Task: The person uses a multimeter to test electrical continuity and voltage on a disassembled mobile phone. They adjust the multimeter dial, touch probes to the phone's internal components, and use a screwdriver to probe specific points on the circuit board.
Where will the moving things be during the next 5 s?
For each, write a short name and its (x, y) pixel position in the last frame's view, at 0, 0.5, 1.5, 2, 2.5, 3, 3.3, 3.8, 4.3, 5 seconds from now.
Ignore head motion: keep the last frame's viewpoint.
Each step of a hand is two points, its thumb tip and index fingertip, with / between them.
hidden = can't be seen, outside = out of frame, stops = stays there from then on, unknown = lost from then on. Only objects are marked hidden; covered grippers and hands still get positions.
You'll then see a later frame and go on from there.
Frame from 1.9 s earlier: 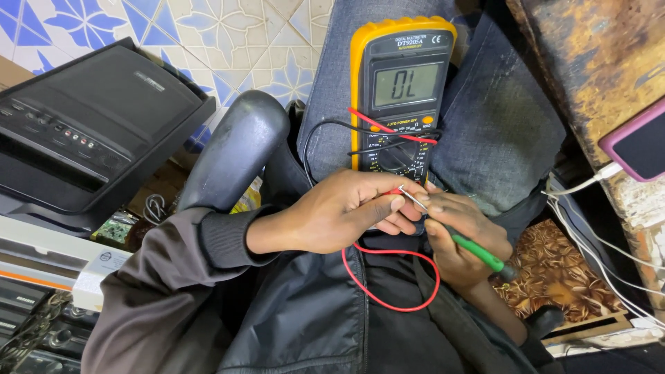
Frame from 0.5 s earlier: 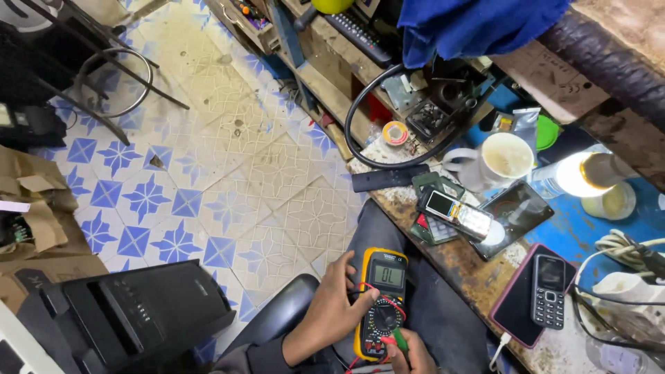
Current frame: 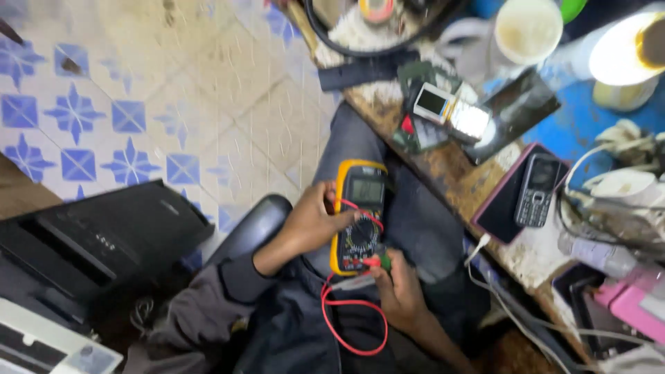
yellow digital multimeter: (359, 218) (340, 199) (340, 197) (340, 200) (340, 198) (337, 195) (343, 195) (378, 202) (395, 192) (395, 192)
red-tipped multimeter probe: (355, 280) (355, 280) (355, 280) (355, 280) (355, 280) (355, 280) (355, 280) (355, 280) (383, 290) (353, 231)
black-tipped multimeter probe: (357, 286) (357, 286) (357, 286) (357, 286) (357, 286) (357, 286) (357, 286) (357, 286) (405, 285) (429, 274)
green-handled screwdriver: (386, 264) (398, 243) (391, 231) (393, 222) (386, 216) (382, 218) (423, 249) (383, 289) (416, 309) (435, 274)
left hand: (357, 214)/(336, 199) (341, 205)/(325, 186) (337, 203)/(324, 184) (335, 206)/(322, 184) (335, 206)/(324, 185) (336, 199)/(326, 174) (338, 198)/(298, 158) (383, 215)/(359, 157) (395, 277)/(424, 261) (392, 229)/(397, 219)
right hand: (377, 267)/(374, 254) (392, 247)/(394, 246) (383, 238)/(380, 231) (383, 240)/(384, 231) (375, 237)/(367, 223) (368, 231)/(363, 230) (413, 250)/(406, 239) (392, 297)/(394, 278) (408, 287)/(405, 271) (421, 258)/(421, 254)

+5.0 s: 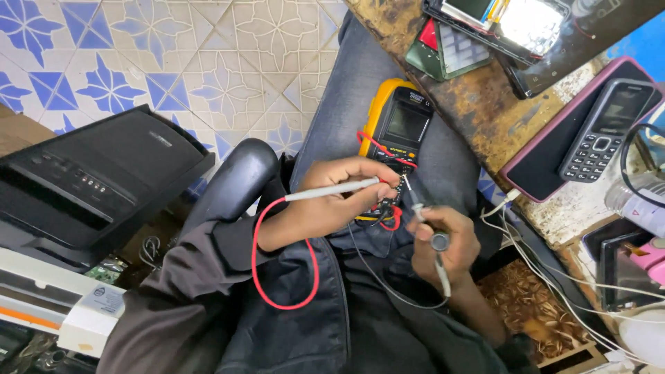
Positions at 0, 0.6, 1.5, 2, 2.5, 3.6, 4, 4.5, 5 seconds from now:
yellow digital multimeter: (393, 148) (393, 148) (393, 148) (393, 148) (393, 148) (393, 148) (390, 150) (348, 145) (345, 135)
red-tipped multimeter probe: (338, 189) (337, 187) (338, 187) (339, 184) (338, 184) (311, 174) (361, 165) (309, 163) (279, 174)
black-tipped multimeter probe: (430, 241) (423, 240) (416, 242) (419, 238) (420, 236) (439, 218) (420, 221) (411, 215) (413, 225)
green-handled screwdriver: (439, 242) (424, 233) (415, 235) (421, 226) (422, 224) (454, 200) (427, 190) (425, 192) (431, 206)
left hand: (388, 188)/(396, 175) (387, 187)/(394, 178) (386, 186)/(383, 174) (387, 186)/(384, 174) (386, 186)/(384, 174) (361, 151)/(365, 139) (392, 147)/(363, 118) (335, 142)/(306, 124) (339, 155)/(339, 158)
right hand: (422, 223)/(424, 215) (409, 219)/(410, 212) (405, 221)/(407, 216) (410, 217)/(411, 213) (409, 215)/(409, 213) (430, 194)/(435, 188) (412, 190)/(418, 182) (395, 197)/(401, 186) (405, 213)/(409, 199)

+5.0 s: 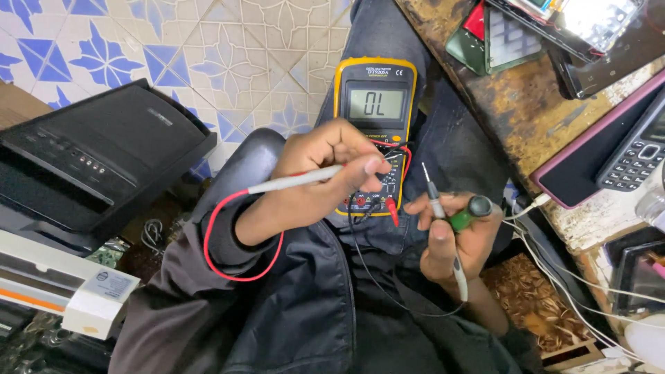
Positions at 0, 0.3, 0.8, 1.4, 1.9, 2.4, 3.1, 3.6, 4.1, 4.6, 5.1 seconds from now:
red-tipped multimeter probe: (306, 179) (324, 185) (321, 183) (319, 183) (329, 186) (346, 191) (415, 177) (400, 155) (472, 69) (510, 9) (493, 39)
black-tipped multimeter probe: (447, 237) (427, 237) (433, 229) (431, 230) (441, 236) (409, 253) (515, 271) (591, 244) outside outside outside
green-handled screwdriver: (465, 216) (439, 207) (442, 201) (442, 202) (443, 206) (401, 226) (645, 205) (645, 205) hidden hidden hidden
disassembled phone with exposed circuit board: (563, 15) (563, 15) (563, 15) (563, 15) (563, 15) (563, 15) (563, 15) (563, 15) outside outside outside
left hand: (374, 161)/(372, 162) (387, 183)/(375, 170) (383, 178)/(372, 169) (382, 181)/(371, 171) (388, 187)/(380, 170) (410, 206)/(410, 182) (494, 216)/(486, 194) (461, 130)/(483, 91) (566, 19)/outside outside (589, 5)/outside
right hand: (438, 223)/(440, 206) (413, 216)/(394, 206) (421, 209)/(422, 195) (420, 211)/(422, 196) (425, 220)/(427, 193) (400, 232)/(395, 206) (578, 227)/(652, 216) (558, 201)/(556, 152) (593, 26)/outside outside outside

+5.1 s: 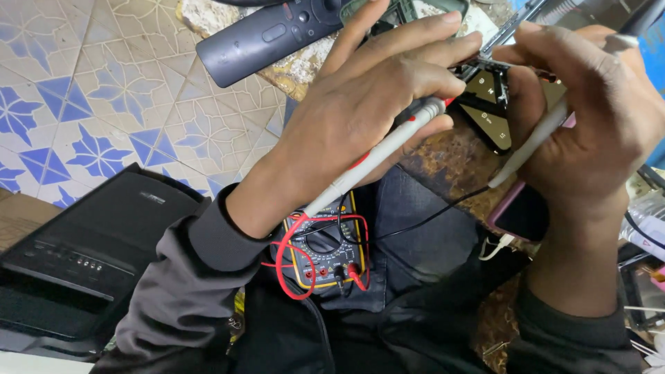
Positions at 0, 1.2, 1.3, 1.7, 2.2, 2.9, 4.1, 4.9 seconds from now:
red-tipped multimeter probe: (376, 156) (376, 159) (374, 158) (374, 157) (374, 155) (380, 154) (371, 168) (380, 135)
black-tipped multimeter probe: (545, 127) (552, 131) (552, 132) (551, 132) (547, 141) (548, 139) (606, 163) (571, 134)
disassembled phone with exposed circuit board: (473, 78) (469, 89) (470, 89) (470, 88) (474, 88) (479, 85) (473, 91) (477, 47)
left hand: (455, 111)/(452, 92) (452, 124)/(454, 103) (452, 123)/(451, 100) (449, 122)/(449, 101) (452, 119)/(457, 88) (457, 115)/(459, 91) (447, 130)/(460, 108) (402, 88)/(440, 74)
right hand: (510, 80)/(531, 35) (499, 90)/(539, 41) (499, 91)/(539, 40) (501, 92)/(538, 41) (512, 80)/(547, 36) (515, 81)/(560, 31) (591, 153)/(578, 33) (531, 101)/(539, 74)

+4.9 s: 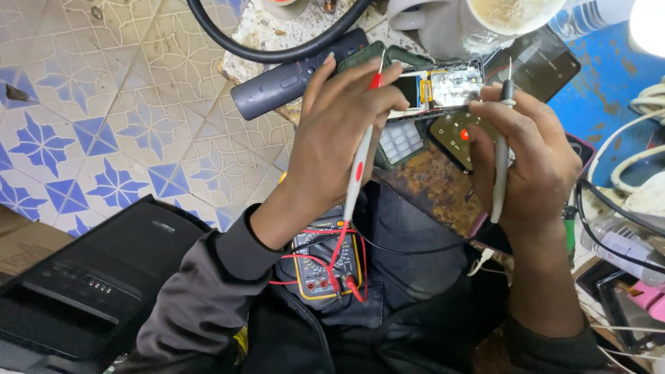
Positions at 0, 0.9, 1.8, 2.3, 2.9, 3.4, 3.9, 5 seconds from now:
red-tipped multimeter probe: (363, 151) (410, 211) (427, 300) (427, 292) (437, 295) (440, 306) (451, 303) (463, 287)
black-tipped multimeter probe: (503, 151) (559, 241) (542, 303) (533, 296) (539, 294) (542, 290) (536, 288) (536, 291)
disassembled phone with exposed circuit board: (431, 90) (473, 182) (511, 238) (500, 231) (509, 235) (493, 228) (486, 224) (488, 219)
left hand: (378, 117)/(403, 107) (449, 201)/(460, 166) (470, 297)/(476, 260) (475, 276)/(480, 263) (487, 274)/(492, 260) (488, 279)/(483, 257) (492, 284)/(495, 266) (495, 265)/(499, 251)
right hand: (472, 127)/(476, 109) (504, 224)/(549, 188) (514, 285)/(543, 270) (496, 259)/(531, 253) (516, 261)/(536, 250) (516, 260)/(539, 244) (515, 257)/(536, 244) (517, 257)/(543, 240)

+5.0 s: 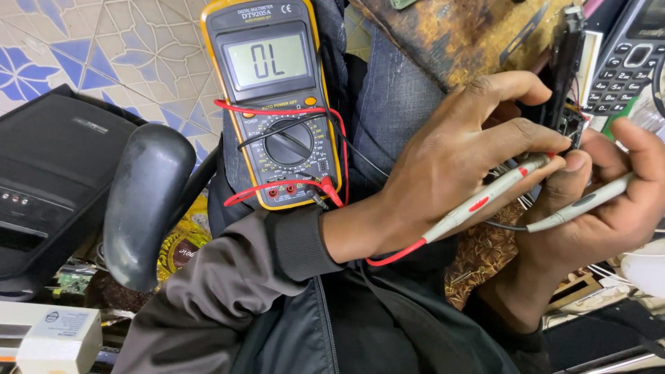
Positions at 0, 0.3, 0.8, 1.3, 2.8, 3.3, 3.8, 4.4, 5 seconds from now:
red-tipped multimeter probe: (488, 197) (486, 193) (487, 205) (487, 209) (543, 247) (543, 241) (528, 224) (521, 225) (518, 217)
black-tipped multimeter probe: (592, 202) (589, 201) (586, 203) (593, 208) (634, 211) (635, 218) outside outside outside
disassembled phone with exposed circuit board: (572, 83) (569, 80) (573, 76) (591, 84) (664, 97) outside outside outside (651, 105)
left hand: (549, 165)/(559, 143) (550, 163)/(561, 145) (554, 169)/(572, 147) (553, 176)/(571, 154) (644, 180)/(611, 180) (634, 176)/(622, 177) (601, 170)/(606, 173) (586, 169)/(605, 183) (577, 164)/(601, 171)
right hand: (580, 153)/(621, 128) (581, 151)/(618, 126) (580, 153)/(619, 133) (566, 159)/(618, 140) (616, 166)/(646, 145) (623, 167)/(657, 145) outside outside/(636, 140) outside/(646, 137)

